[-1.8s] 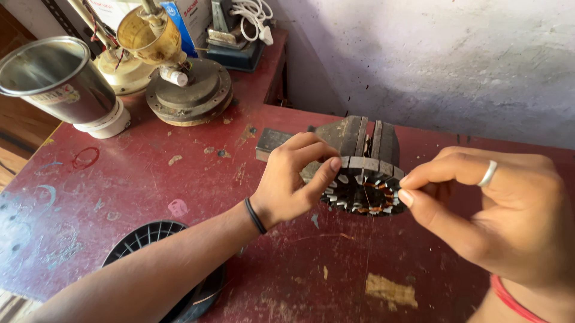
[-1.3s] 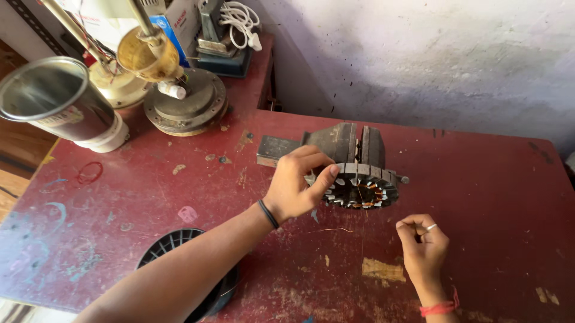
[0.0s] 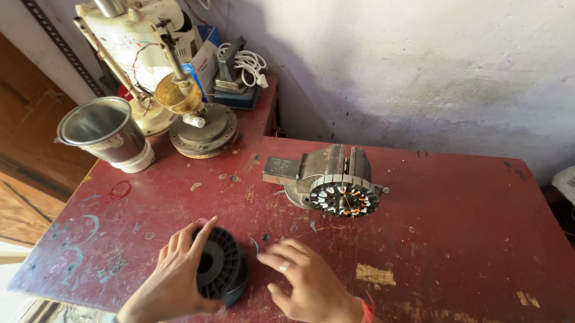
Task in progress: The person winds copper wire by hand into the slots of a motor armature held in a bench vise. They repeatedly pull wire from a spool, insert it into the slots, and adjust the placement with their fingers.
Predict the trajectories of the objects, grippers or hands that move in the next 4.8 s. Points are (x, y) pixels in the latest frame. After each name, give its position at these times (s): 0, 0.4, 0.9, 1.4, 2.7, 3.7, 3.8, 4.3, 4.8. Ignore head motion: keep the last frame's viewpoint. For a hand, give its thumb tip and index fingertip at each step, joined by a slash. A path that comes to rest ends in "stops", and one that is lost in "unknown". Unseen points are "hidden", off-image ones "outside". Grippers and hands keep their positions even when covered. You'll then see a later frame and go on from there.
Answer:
black spool of copper wire: (216, 265) (237, 228) (205, 265) (165, 247) (225, 264) stops
thin copper wire strand: hidden hidden hidden (353, 275) hidden hidden hidden (339, 218) (348, 236)
left hand: (222, 307)/(212, 214) (219, 259)/(186, 187) (144, 289)/(198, 212) (135, 270)/(136, 206) (264, 283)/(232, 198) (345, 192)/(350, 167) (343, 189)/(347, 165) (324, 171)/(317, 178) (347, 227)/(342, 239)
right hand: (275, 287)/(267, 260) (270, 259)/(278, 204) (341, 262)/(345, 285) (381, 279)/(395, 304) (413, 265)/(412, 269) (337, 271)/(337, 263) (353, 233)/(353, 228) (343, 207)/(333, 193) (345, 207)/(339, 196)

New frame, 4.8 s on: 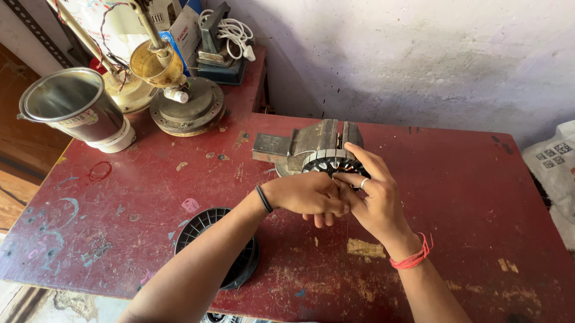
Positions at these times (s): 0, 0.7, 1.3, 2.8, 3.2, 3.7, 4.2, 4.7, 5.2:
thin copper wire strand: (346, 215) (345, 189) (340, 187) (335, 186) (338, 191) (340, 198) (340, 203) (342, 213) (342, 210)
left hand: (345, 206)/(339, 219) (330, 136)/(332, 164) (328, 139)/(330, 162) (334, 162)/(327, 179) (333, 174)/(321, 188) (332, 179)/(322, 192) (329, 187)/(316, 208) (340, 198)/(324, 214) (339, 227)/(327, 233)
right hand: (342, 187)/(337, 175) (350, 172)/(351, 165) (343, 173)/(345, 151) (345, 167)/(339, 153) (340, 172)/(336, 159) (338, 176)/(337, 160) (339, 174)/(341, 159) stops

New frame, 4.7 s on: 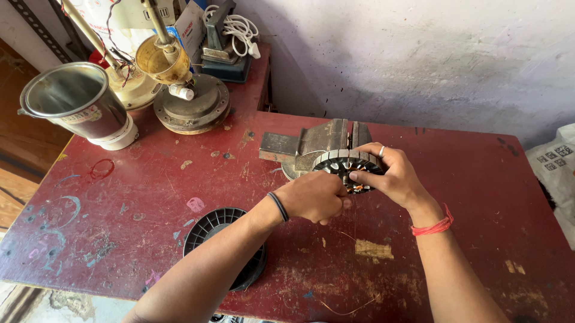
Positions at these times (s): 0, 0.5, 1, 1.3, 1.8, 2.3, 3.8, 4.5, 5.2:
thin copper wire strand: (354, 215) (352, 212) (355, 214) (356, 210) (356, 215) (352, 211) (354, 190) stops
left hand: (351, 201)/(335, 216) (349, 230)/(336, 236) (364, 202)/(345, 205) (354, 191)/(347, 206) (347, 242)/(332, 249) (348, 280)/(334, 283) (352, 156)/(344, 184) (357, 170)/(345, 194) (355, 188)/(343, 210)
right hand: (352, 176)/(353, 159) (352, 172)/(352, 161) (352, 170)/(354, 161) (358, 171)/(358, 158) (358, 170)/(359, 158) (360, 176)/(372, 151) (364, 173)/(373, 152) (361, 168)/(365, 146) (356, 173)/(358, 159)

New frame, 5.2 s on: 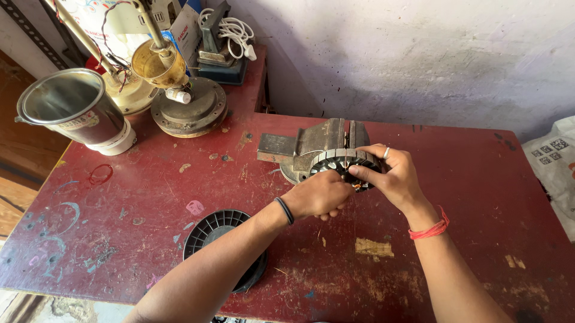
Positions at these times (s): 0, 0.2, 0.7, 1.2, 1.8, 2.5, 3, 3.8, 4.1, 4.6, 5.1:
thin copper wire strand: (349, 184) (349, 196) (351, 201) (349, 202) (351, 204) hidden hidden hidden hidden (367, 203) (367, 202)
left hand: (351, 186)/(340, 208) (347, 195)/(335, 215) (350, 216)/(328, 232) (357, 231)/(328, 242) (365, 247)/(331, 247) (331, 206)/(327, 209) (360, 181)/(361, 141) (320, 123)/(324, 126) (357, 160)/(357, 140) (354, 171)/(373, 135) (352, 172)/(370, 133)
right hand: (352, 171)/(354, 157) (351, 176)/(352, 160) (350, 178)/(352, 158) (349, 177)/(352, 158) (352, 174)/(352, 159) (420, 154)/(418, 150) (360, 212)/(364, 194) (370, 216)/(369, 214) (376, 213)/(375, 207) (378, 175)/(401, 138) (360, 170)/(380, 143)

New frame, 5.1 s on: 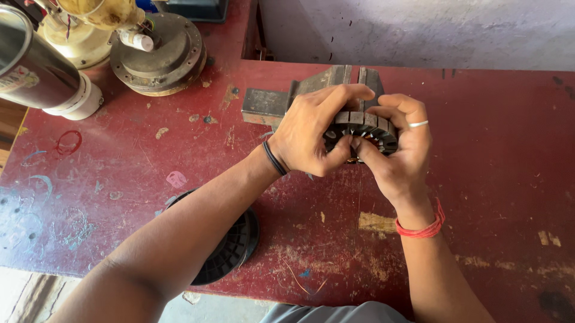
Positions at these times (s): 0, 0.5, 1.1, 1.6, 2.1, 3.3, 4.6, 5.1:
thin copper wire strand: (358, 179) (354, 141) (353, 168) (315, 179) (323, 162) (362, 136) (346, 120) (347, 120)
left hand: (343, 142)/(367, 90) (342, 133)/(360, 95) (348, 132)/(347, 110) (337, 128)/(344, 109) (324, 116)/(340, 105) (364, 123)/(340, 135) (343, 131)/(321, 139) (335, 127)/(318, 127)
right hand: (355, 137)/(382, 103) (389, 148)/(409, 139) (359, 181)/(355, 182) (349, 209)/(349, 193) (337, 148)/(335, 140) (366, 140)/(374, 131) (350, 134)/(351, 120) (347, 145)/(349, 125)

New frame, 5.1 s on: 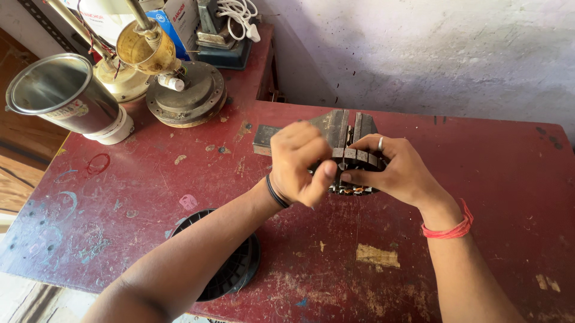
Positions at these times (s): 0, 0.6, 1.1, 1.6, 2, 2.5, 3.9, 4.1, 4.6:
thin copper wire strand: (344, 157) (338, 170) (334, 177) (337, 190) (335, 199) (337, 204) (326, 211) stops
left hand: (333, 163)/(319, 162) (339, 145)/(346, 148) (340, 142)/(346, 148) (340, 137)/(337, 149) (352, 169)/(352, 152) (348, 173)/(355, 151) (335, 166)/(342, 145) (334, 166)/(341, 148) (333, 164)/(345, 149)
right hand: (346, 179)/(349, 161) (379, 171)/(389, 160) (331, 183)/(330, 187) (333, 205)/(332, 222) (329, 213)/(331, 231) (330, 231)/(336, 252) (355, 172)/(371, 139) (356, 172)/(375, 145) (344, 182)/(345, 184)

